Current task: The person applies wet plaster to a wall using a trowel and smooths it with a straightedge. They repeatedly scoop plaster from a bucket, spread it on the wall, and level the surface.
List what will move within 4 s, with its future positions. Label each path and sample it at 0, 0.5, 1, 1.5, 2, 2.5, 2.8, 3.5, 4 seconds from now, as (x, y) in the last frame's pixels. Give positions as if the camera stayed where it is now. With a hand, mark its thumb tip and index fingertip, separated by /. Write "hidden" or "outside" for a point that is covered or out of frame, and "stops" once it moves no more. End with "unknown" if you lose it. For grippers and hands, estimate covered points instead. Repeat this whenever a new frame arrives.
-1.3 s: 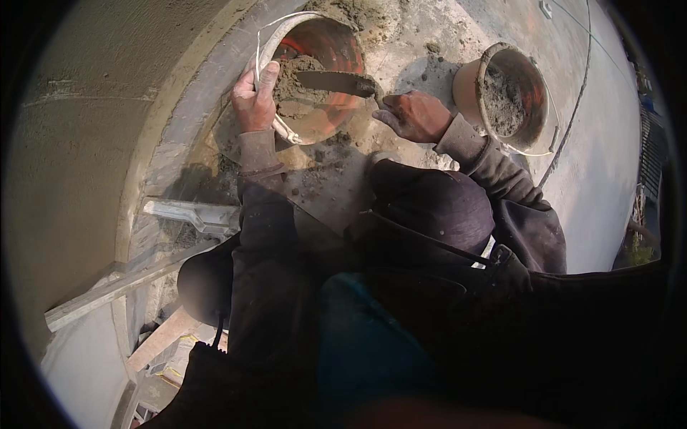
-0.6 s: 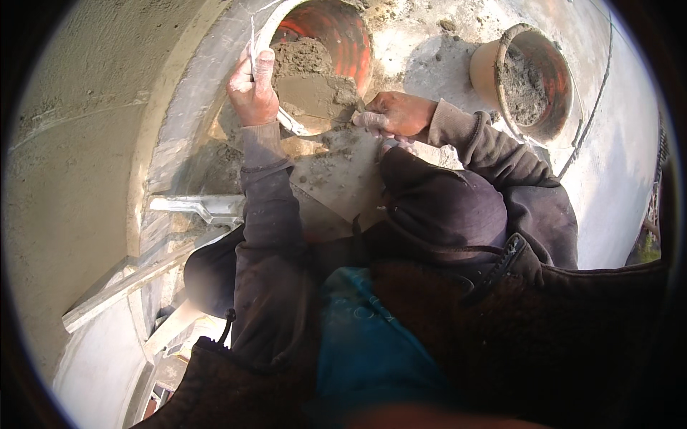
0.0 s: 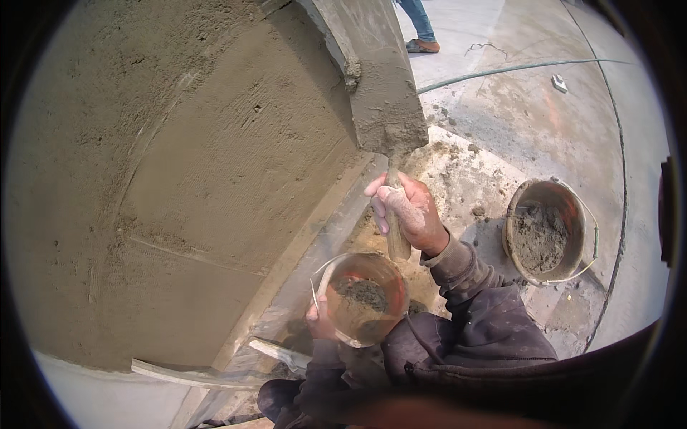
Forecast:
wooden-handled steel trowel: (389, 116) (276, 164) (302, 71) (292, 44) (325, 55) (312, 55) (319, 71) (282, 72) (290, 59)
left hand: (318, 298)/(326, 301) (322, 296)/(328, 295) (327, 294)/(333, 292) (328, 290)/(334, 288) (331, 290)/(336, 288) (332, 288)/(339, 287) (329, 290)/(337, 289) stops
right hand: (380, 191)/(371, 196) (300, 183)/(297, 167) (329, 84)/(317, 110) (311, 48)/(295, 72) (340, 66)/(313, 86) (332, 68)/(333, 81) (336, 80)/(333, 98) (311, 79)/(312, 89) (313, 71)/(314, 85)

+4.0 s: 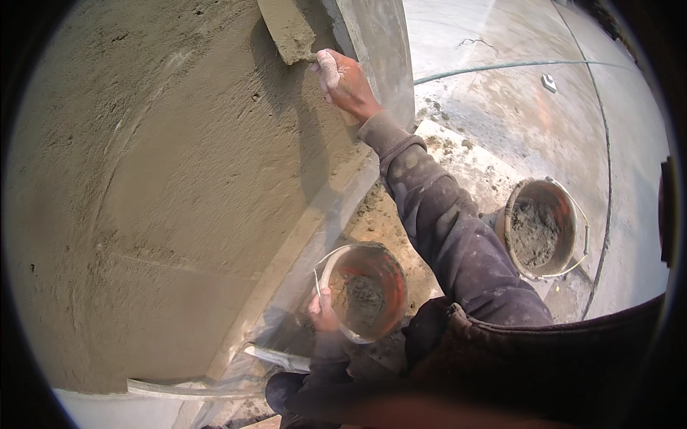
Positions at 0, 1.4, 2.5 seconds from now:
wooden-handled steel trowel: (294, 41) (333, 146) (394, 299)
left hand: (323, 289)/(329, 286) (320, 284)/(326, 283) (363, 280)/(360, 269)
right hand: (320, 56)/(318, 71) (373, 174)/(370, 176) (417, 303)/(416, 293)

